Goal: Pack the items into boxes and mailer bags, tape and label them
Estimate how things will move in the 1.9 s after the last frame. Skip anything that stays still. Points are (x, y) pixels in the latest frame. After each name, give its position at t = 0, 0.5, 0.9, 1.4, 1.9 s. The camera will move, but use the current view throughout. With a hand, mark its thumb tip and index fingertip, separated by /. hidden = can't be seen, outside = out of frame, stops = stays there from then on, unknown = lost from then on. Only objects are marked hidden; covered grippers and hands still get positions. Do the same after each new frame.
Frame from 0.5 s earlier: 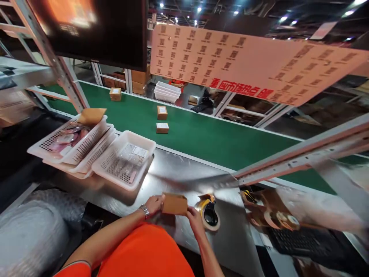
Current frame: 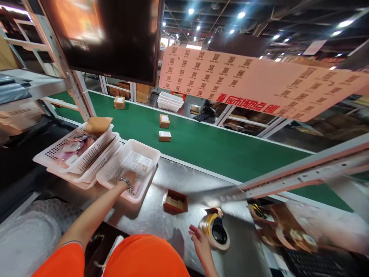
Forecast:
item in clear plastic bag: (129, 168) (129, 166) (163, 199) (179, 205) (186, 207)
small pink packet: (137, 188) (137, 188) (137, 188) (141, 181) (144, 174)
left hand: (146, 177)/(143, 177) (138, 169)/(134, 172) (160, 190)/(159, 198) (154, 189)/(153, 188) (147, 178)/(148, 178)
right hand: (192, 234)/(189, 228) (180, 219)/(180, 216) (164, 202)/(165, 199) (188, 206)/(184, 205) (194, 207)/(190, 202)

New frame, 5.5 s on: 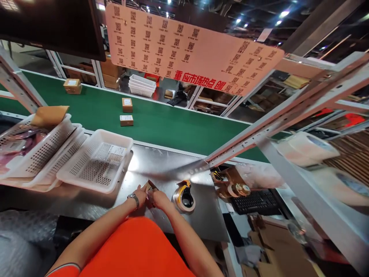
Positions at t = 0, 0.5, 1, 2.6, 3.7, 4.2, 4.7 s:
small brown cardboard box: (150, 191) (149, 196) (148, 194) (146, 204) (149, 207) stops
yellow tape dispenser: (184, 197) (184, 197) (184, 197) (155, 198) (156, 205) (162, 211) (162, 212)
left hand: (143, 202)/(148, 196) (143, 201)/(142, 201) unknown
right hand: (153, 199)/(149, 195) (148, 199)/(147, 204) (154, 199)/(153, 188) (163, 194)/(159, 191) (156, 212)/(157, 201) (164, 221)/(166, 211) (162, 221)/(164, 211)

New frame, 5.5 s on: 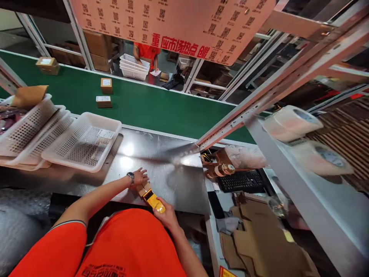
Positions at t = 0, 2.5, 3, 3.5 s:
small brown cardboard box: (142, 189) (134, 182) (133, 173) (141, 176)
yellow tape dispenser: (154, 201) (153, 187) (168, 175) (169, 176)
left hand: (135, 190)/(147, 184) (127, 187)/(131, 172) (130, 182)/(127, 166) (136, 187)/(137, 170)
right hand: (154, 210)/(154, 199) (148, 186)/(147, 181) (163, 175)/(170, 169) (146, 164)/(140, 166)

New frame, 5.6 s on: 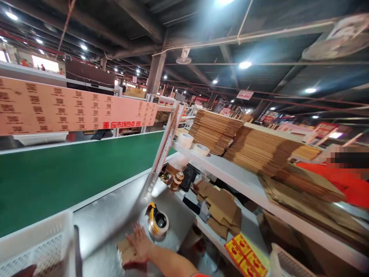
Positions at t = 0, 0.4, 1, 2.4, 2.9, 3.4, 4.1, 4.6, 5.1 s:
white shipping label: hidden (142, 276) (195, 246) (211, 274) (221, 274) (231, 274) outside (160, 264) (138, 249)

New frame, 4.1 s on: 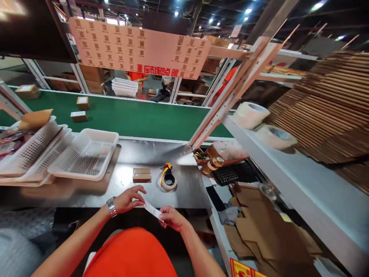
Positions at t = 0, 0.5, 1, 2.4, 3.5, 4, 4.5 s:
white shipping label: (152, 210) (146, 190) (142, 176) (142, 175) (144, 170) (144, 171) (137, 169)
left hand: (144, 204)/(144, 206) (122, 184)/(124, 184) (136, 179)/(138, 181) (143, 178)/(145, 172) (144, 176)/(144, 168) (138, 175)/(143, 168) (135, 173)/(133, 173)

